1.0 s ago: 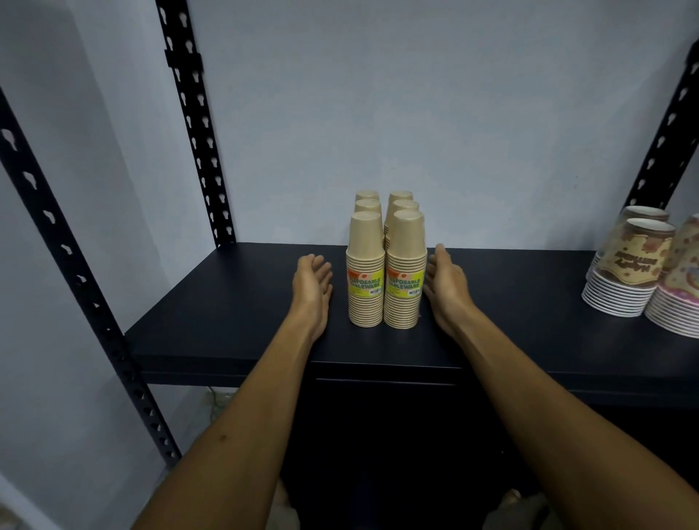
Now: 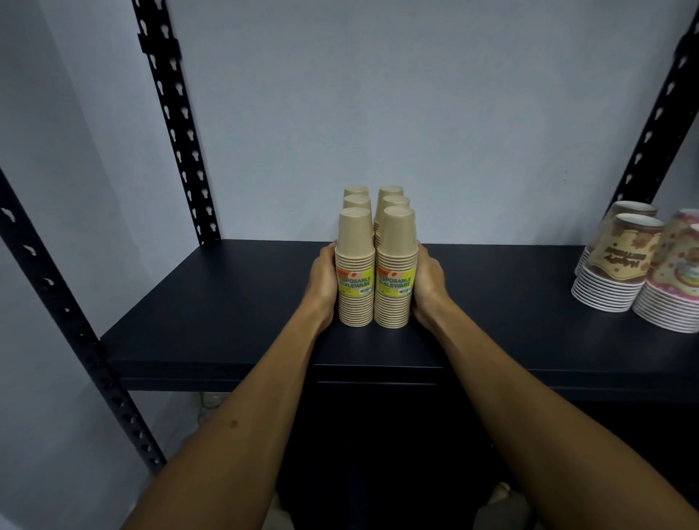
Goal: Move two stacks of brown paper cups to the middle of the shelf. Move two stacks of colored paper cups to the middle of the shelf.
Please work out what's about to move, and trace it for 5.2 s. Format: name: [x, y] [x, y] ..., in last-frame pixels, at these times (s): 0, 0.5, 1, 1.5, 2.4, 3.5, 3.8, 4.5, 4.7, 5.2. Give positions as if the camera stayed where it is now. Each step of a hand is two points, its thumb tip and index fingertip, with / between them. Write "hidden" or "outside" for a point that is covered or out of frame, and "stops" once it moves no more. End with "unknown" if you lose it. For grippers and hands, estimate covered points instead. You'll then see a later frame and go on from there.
brown birthday paper cup stack: [618, 263] [618, 263] [618, 263] [618, 263] [616, 264] [462, 245] [451, 244] [448, 244] stops
pink bear paper cup stack: [677, 279] [677, 279] [677, 279] [677, 279] [684, 278] [507, 247] stops
left hand: [338, 246]/[361, 255] [326, 251]/[353, 257] [331, 326]/[329, 317] [503, 370]/[491, 365] [624, 293]/[568, 247] [472, 269]/[443, 252] [460, 276]/[425, 254] [455, 275]/[427, 259] stops
right hand: [408, 244]/[391, 262] [418, 245]/[397, 260] [450, 313]/[448, 298] [590, 369]/[585, 363] [686, 297]/outside [507, 263]/[513, 246] [496, 267]/[507, 244] [501, 275]/[509, 246] stops

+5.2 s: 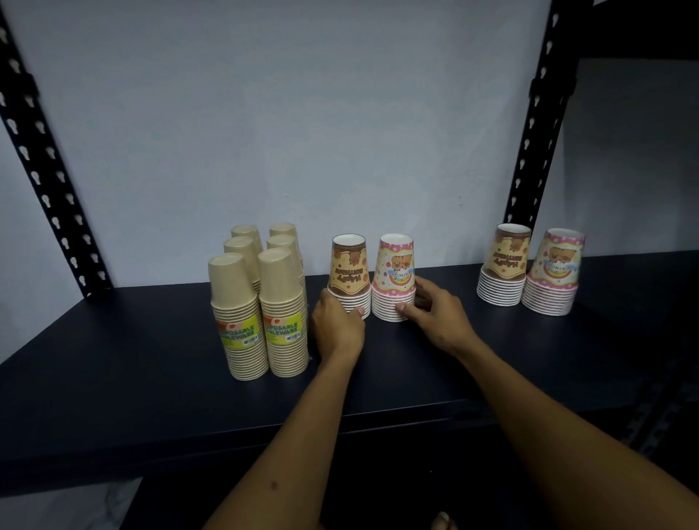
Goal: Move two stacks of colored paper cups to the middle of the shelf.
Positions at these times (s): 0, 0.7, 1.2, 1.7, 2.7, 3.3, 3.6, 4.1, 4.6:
brown birthday paper cup stack: [505, 264] [505, 264] [505, 264] [505, 264] [482, 283] [392, 316] [371, 314] [363, 309] [359, 307]
pink bear paper cup stack: [554, 272] [554, 272] [554, 272] [554, 272] [536, 290] [447, 317] [424, 310] [418, 307] [411, 305]
left hand: [355, 310]/[332, 293] [356, 331]/[342, 323] [436, 345]/[422, 346] [503, 318]/[480, 323] [492, 315]/[464, 288] [408, 349]/[376, 316] [389, 344]/[348, 316] [375, 342]/[342, 309] [371, 342]/[337, 306]
right hand: [399, 306]/[405, 274] [405, 322]/[413, 315] [485, 342]/[491, 325] [540, 327]/[572, 302] [519, 324]/[541, 291] [434, 357]/[457, 308] [415, 347]/[435, 300] [407, 342]/[430, 298] [400, 339]/[423, 298]

